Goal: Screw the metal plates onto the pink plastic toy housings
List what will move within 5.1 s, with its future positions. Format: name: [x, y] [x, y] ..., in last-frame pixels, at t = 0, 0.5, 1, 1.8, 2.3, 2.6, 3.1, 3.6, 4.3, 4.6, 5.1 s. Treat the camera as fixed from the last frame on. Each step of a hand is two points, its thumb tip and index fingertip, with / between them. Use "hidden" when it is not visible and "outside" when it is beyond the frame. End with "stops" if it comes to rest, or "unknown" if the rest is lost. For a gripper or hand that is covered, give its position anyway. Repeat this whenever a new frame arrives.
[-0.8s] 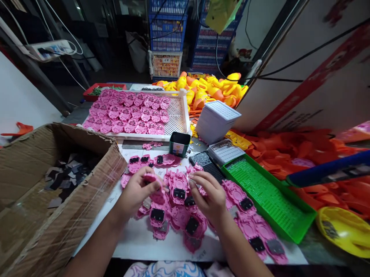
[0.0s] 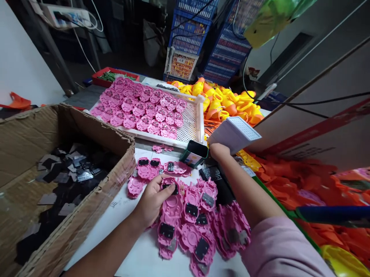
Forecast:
pink toy housing with black plate: [171, 196] [172, 196] [178, 193] [185, 199] [187, 205] [189, 208] [208, 218] [215, 236] [214, 237] [217, 230] [223, 225]
left hand: [176, 185]/[172, 180] [178, 184]/[173, 179] [171, 181]/[168, 164] [173, 200]/[172, 182] [174, 208]/[177, 191] [175, 212]/[179, 194] [168, 169]/[168, 167] [162, 157]/[158, 150] [162, 148]/[158, 144] [185, 156]/[177, 155] [211, 206]/[214, 204]
right hand: [207, 153]/[210, 150] [204, 153]/[206, 150] [210, 179]/[208, 180] [200, 209]/[195, 207] [202, 213]/[198, 218] [204, 214]/[200, 218] [225, 210]/[220, 214] [221, 221]/[218, 224] [219, 224]/[217, 227] [223, 223]/[220, 224] [226, 206]/[227, 203]

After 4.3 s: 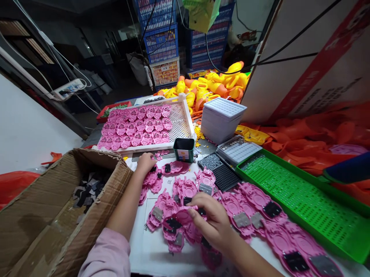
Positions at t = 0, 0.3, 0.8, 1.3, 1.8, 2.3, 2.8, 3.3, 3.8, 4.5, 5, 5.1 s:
pink toy housing with black plate: [179, 219] [180, 213] [187, 208] [185, 200] [186, 196] [187, 199] [190, 208] [186, 209] [184, 209] [181, 214] [178, 216] [177, 216]
left hand: [157, 155]/[154, 153] [162, 158]/[164, 158] [179, 194]/[189, 192] [186, 211]/[190, 196] [177, 198]/[180, 183] [184, 196]/[183, 182] [186, 199]/[185, 191] [183, 193]/[183, 188] [182, 194]/[180, 195] [187, 198]/[187, 197] [180, 194]/[181, 202] [179, 194]/[180, 204]
right hand: [192, 208]/[189, 211] [194, 206]/[191, 208] [199, 191]/[201, 188] [191, 217]/[191, 207] [191, 207]/[191, 204] [200, 198]/[195, 192] [198, 198]/[191, 193] [193, 202]/[186, 194] [190, 204]/[188, 198] [190, 206]/[187, 205] [194, 214]/[187, 205] [194, 213]/[186, 205]

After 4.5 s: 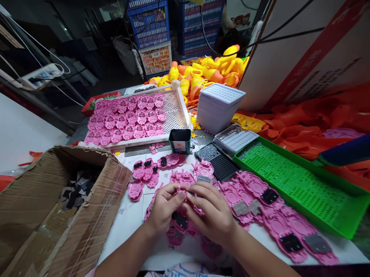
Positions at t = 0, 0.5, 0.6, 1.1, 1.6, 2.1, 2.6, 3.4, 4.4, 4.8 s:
pink toy housing with black plate: [180, 212] [177, 215] [176, 215] [186, 213] [182, 216] [180, 212] [177, 202] [175, 185] [246, 189] [247, 190]
pink toy housing with black plate: [138, 169] [138, 169] [138, 169] [138, 169] [138, 169] [138, 169] [138, 169] [138, 169] [138, 165] [140, 162]
left hand: [186, 194]/[185, 193] [178, 191]/[179, 198] [177, 191]/[178, 200] [182, 187]/[184, 195] [178, 189]/[180, 202] [182, 192]/[186, 197] [172, 188]/[176, 188] [172, 184]/[165, 172] [154, 171]/[146, 160] [149, 168]/[146, 160]
right hand: [189, 202]/[187, 202] [194, 211]/[186, 202] [194, 210]/[186, 203] [191, 201]/[187, 196] [190, 202]/[186, 198] [189, 202]/[183, 197] [187, 211]/[183, 197] [176, 204]/[175, 192] [244, 202]/[243, 186] [233, 171]/[230, 163]

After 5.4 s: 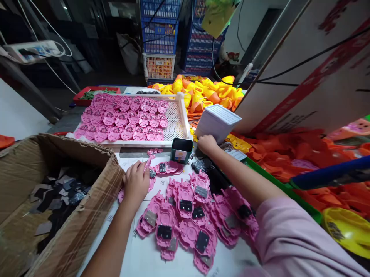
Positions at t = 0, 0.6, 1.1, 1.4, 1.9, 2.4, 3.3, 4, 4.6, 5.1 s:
pink toy housing with black plate: [147, 164] [141, 158] [190, 205] [191, 202] [193, 203] [195, 207] [197, 211] [198, 212] [200, 214] [201, 218]
left hand: [146, 168]/[146, 163] [142, 167]/[141, 156] [190, 210]/[190, 188] [191, 214]/[181, 181] [189, 192]/[196, 195] [190, 199]/[194, 198] [198, 217]/[200, 214] [196, 218]/[204, 211] [199, 222]/[204, 219] [199, 226]/[208, 217]
right hand: [197, 148]/[197, 143] [200, 142]/[203, 142] [206, 196]/[201, 197] [200, 201]/[197, 199] [215, 196]/[214, 204] [205, 191]/[202, 194] [206, 198]/[197, 198] [205, 200]/[200, 202] [210, 205]/[203, 208] [208, 206]/[205, 210]

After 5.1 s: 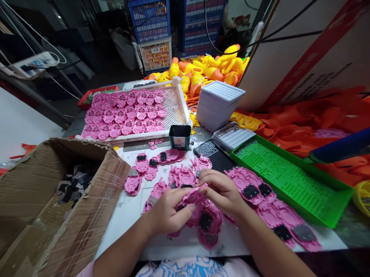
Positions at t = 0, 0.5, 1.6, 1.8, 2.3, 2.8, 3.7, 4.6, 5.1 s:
pink toy housing with black plate: [192, 199] [192, 197] [174, 190] [167, 185] [166, 182] [176, 185] [185, 190] [178, 204] [177, 202]
left hand: [193, 206]/[203, 198] [194, 206]/[201, 196] [173, 196]/[174, 191] [168, 192]/[171, 185] [165, 186]/[169, 178] [178, 185]/[168, 168] [192, 195]/[181, 176] [175, 189]/[173, 206] [177, 180]/[178, 186]
right hand: [200, 188]/[198, 191] [201, 192]/[198, 191] [169, 161]/[164, 160] [149, 154]/[149, 151] [145, 155]/[146, 150] [187, 170]/[189, 162] [188, 181]/[185, 177] [184, 195]/[182, 192] [181, 194]/[178, 185]

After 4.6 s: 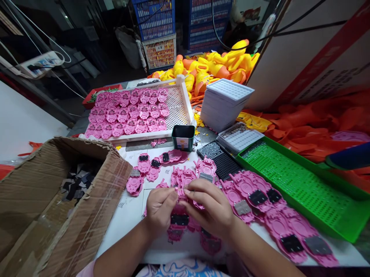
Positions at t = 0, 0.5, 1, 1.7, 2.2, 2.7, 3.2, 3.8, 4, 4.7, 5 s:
pink toy housing with black plate: [180, 209] [178, 206] [173, 214] [176, 208] [175, 183] [235, 179] [217, 217] [216, 212] stops
pink toy housing with black plate: [144, 163] [144, 163] [144, 163] [144, 163] [144, 163] [146, 163] [149, 164] [148, 162] [149, 161] [150, 161] [150, 156]
left hand: [177, 193]/[175, 210] [179, 184]/[180, 190] [173, 187]/[174, 193] [179, 186]/[178, 190] [170, 172]/[165, 160] [149, 160]/[152, 155] [157, 164]/[151, 154] [156, 166]/[151, 158] [150, 165]/[151, 156] [148, 162]/[149, 157] [150, 164]/[146, 154]
right hand: [186, 200]/[184, 198] [183, 198]/[180, 189] [188, 207]/[182, 195] [182, 207]/[179, 191] [172, 204]/[171, 196] [234, 213]/[234, 191] [220, 240]/[213, 225] [223, 232]/[217, 212] [227, 171]/[223, 164] [208, 132]/[211, 133] [206, 135]/[209, 133]

